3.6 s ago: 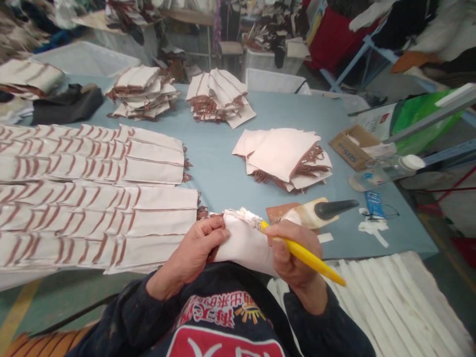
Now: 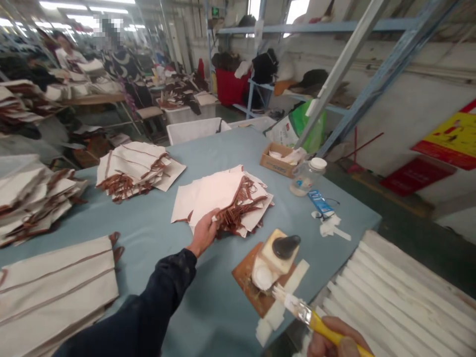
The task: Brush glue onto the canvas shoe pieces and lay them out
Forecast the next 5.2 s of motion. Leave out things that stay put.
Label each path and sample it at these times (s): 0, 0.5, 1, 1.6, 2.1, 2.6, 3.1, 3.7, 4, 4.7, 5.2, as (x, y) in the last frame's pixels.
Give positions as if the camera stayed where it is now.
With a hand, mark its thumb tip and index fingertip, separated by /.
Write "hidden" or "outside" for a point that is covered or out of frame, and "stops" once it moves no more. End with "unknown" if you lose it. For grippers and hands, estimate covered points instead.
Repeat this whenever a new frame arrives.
yellow-handled glue brush: hidden hidden (213, 328) (249, 307) (242, 336) (251, 345) (250, 345) outside outside hidden hidden
bunch of white canvas shoe pieces with brown trim: (217, 196) (177, 279) (162, 320) (196, 324) outside outside (148, 348) outside outside outside hidden
left hand: (217, 218)/(220, 213) (150, 265)/(163, 255) (172, 319)/(187, 321) (161, 350)/(164, 324) outside/(178, 349) (190, 352)/(181, 342) outside outside outside outside outside

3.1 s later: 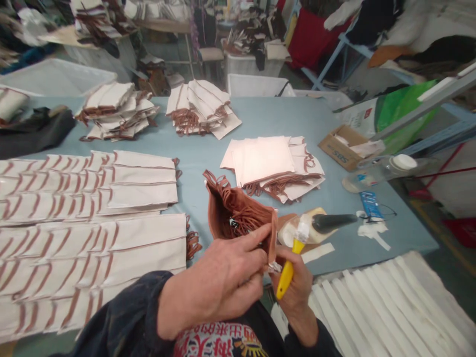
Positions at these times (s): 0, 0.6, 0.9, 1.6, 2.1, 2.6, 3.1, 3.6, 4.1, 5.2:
yellow-handled glue brush: (294, 258) (296, 278) (281, 274) (321, 311) (297, 321) (284, 329) (305, 321) (274, 313) (282, 275) (277, 288)
bunch of white canvas shoe pieces with brown trim: (242, 220) (224, 259) (223, 245) (228, 281) (230, 312) (234, 320) (237, 302) (232, 295) (232, 285) (228, 246)
left hand: (258, 265)/(255, 279) (240, 282)/(252, 287) (220, 241)/(227, 245) (206, 262)/(202, 266) (205, 299)/(195, 296) (211, 300)/(208, 295) (214, 281)/(209, 281) (213, 273)/(216, 273) (211, 269)/(212, 269) (214, 275)/(222, 286)
right hand: (268, 260)/(271, 254) (276, 274)/(277, 267) (267, 269)/(265, 261) (320, 298)/(286, 292) (271, 312)/(256, 298) (266, 314)/(253, 302) (280, 316)/(268, 294) (259, 304)/(249, 293) (266, 280)/(254, 269) (265, 273)/(254, 283)

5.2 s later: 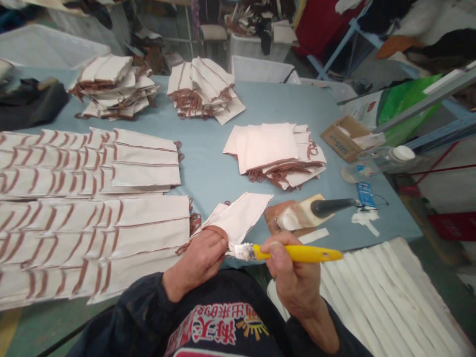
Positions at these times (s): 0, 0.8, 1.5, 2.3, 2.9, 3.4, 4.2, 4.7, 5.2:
yellow-handled glue brush: (284, 253) (297, 248) (283, 240) (293, 225) (246, 203) (268, 206) (299, 230) (297, 266) (284, 266)
bunch of white canvas shoe pieces with brown trim: (234, 222) (237, 221) (234, 219) (235, 221) (228, 240) (231, 227) (237, 252) (238, 260) (237, 256)
left hand: (221, 246)/(228, 256) (227, 249)/(232, 260) (224, 247)/(230, 257) (225, 248)/(231, 260) (225, 269)/(238, 280) (228, 236)/(224, 240) (221, 249)/(217, 246) (219, 252)/(221, 247) (223, 251)/(224, 248)
right hand: (273, 240)/(262, 250) (286, 243)/(274, 254) (277, 230)/(267, 242) (294, 214)/(281, 226) (240, 203)/(234, 203) (261, 203)/(255, 196) (279, 217)/(262, 227) (277, 257)/(260, 253) (285, 262)/(269, 256)

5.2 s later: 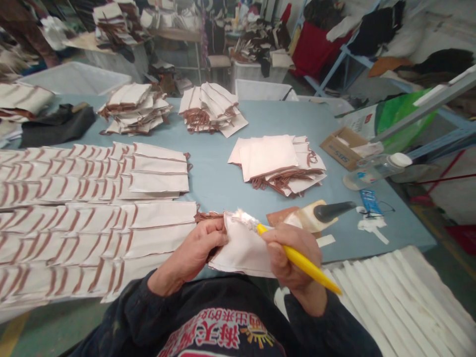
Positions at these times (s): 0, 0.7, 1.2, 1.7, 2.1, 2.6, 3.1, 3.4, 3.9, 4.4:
yellow-handled glue brush: (284, 248) (302, 262) (291, 272) (302, 243) (284, 245) (261, 193) (284, 192) (281, 199) (299, 205) (287, 197)
bunch of white canvas shoe pieces with brown trim: (243, 248) (229, 218) (231, 223) (236, 219) (238, 217) (239, 223) (245, 219) (244, 209) (242, 220) (243, 226)
left hand: (231, 242)/(232, 241) (230, 246)/(235, 257) (229, 245)/(233, 258) (227, 245)/(230, 258) (232, 244)/(232, 259) (236, 251)/(241, 265) (223, 243)/(230, 241) (230, 218)/(233, 211) (238, 219)/(225, 229) (235, 224)/(226, 233)
right hand: (284, 242)/(271, 242) (282, 252)/(274, 261) (273, 249)/(265, 262) (291, 236)/(277, 250) (290, 231)/(279, 249) (256, 192)/(250, 191) (280, 191)/(273, 187) (277, 197)/(270, 191) (293, 203)/(278, 200) (277, 193)/(263, 201)

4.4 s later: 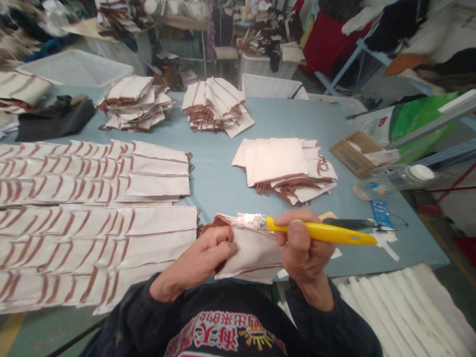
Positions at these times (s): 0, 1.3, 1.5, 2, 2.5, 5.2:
yellow-handled glue brush: (305, 229) (333, 261) (306, 282) (309, 288) (314, 271) (358, 294)
bunch of white canvas shoe pieces with brown trim: (249, 251) (233, 218) (235, 222) (240, 228) (240, 226) (264, 278)
left hand: (240, 249)/(229, 257) (229, 252)/(240, 260) (228, 254)/(239, 262) (229, 261)/(238, 271) (229, 259)/(239, 270) (246, 274)/(232, 281)
right hand: (292, 222)/(274, 228) (315, 249)/(296, 250) (281, 265)/(269, 269) (285, 271)/(272, 275) (303, 257)/(285, 266) (321, 272)/(294, 265)

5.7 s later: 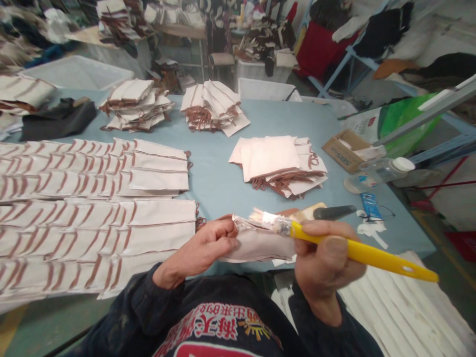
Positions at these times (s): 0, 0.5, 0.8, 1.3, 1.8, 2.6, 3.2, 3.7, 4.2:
yellow-handled glue brush: (336, 244) (288, 230) (295, 222) (294, 235) (300, 232) (309, 227) (303, 233) (292, 233) (291, 229)
bunch of white canvas shoe pieces with brown trim: (257, 241) (247, 234) (247, 223) (242, 214) (245, 212) (243, 214) (242, 216) (243, 221) (241, 234)
left hand: (238, 243)/(227, 248) (239, 238)/(232, 241) (237, 228)/(234, 236) (231, 228)/(229, 243) (231, 227)/(228, 243) (232, 234)/(233, 249) (232, 236)/(233, 252) (228, 238)/(226, 254) (232, 240)/(237, 255)
right hand: (323, 233)/(296, 232) (272, 223)/(260, 222) (286, 217)/(271, 213) (276, 227)/(264, 231) (283, 225)/(270, 228) (301, 215)/(284, 226) (286, 227)/(274, 231) (295, 224)/(278, 236) (293, 221)/(276, 232)

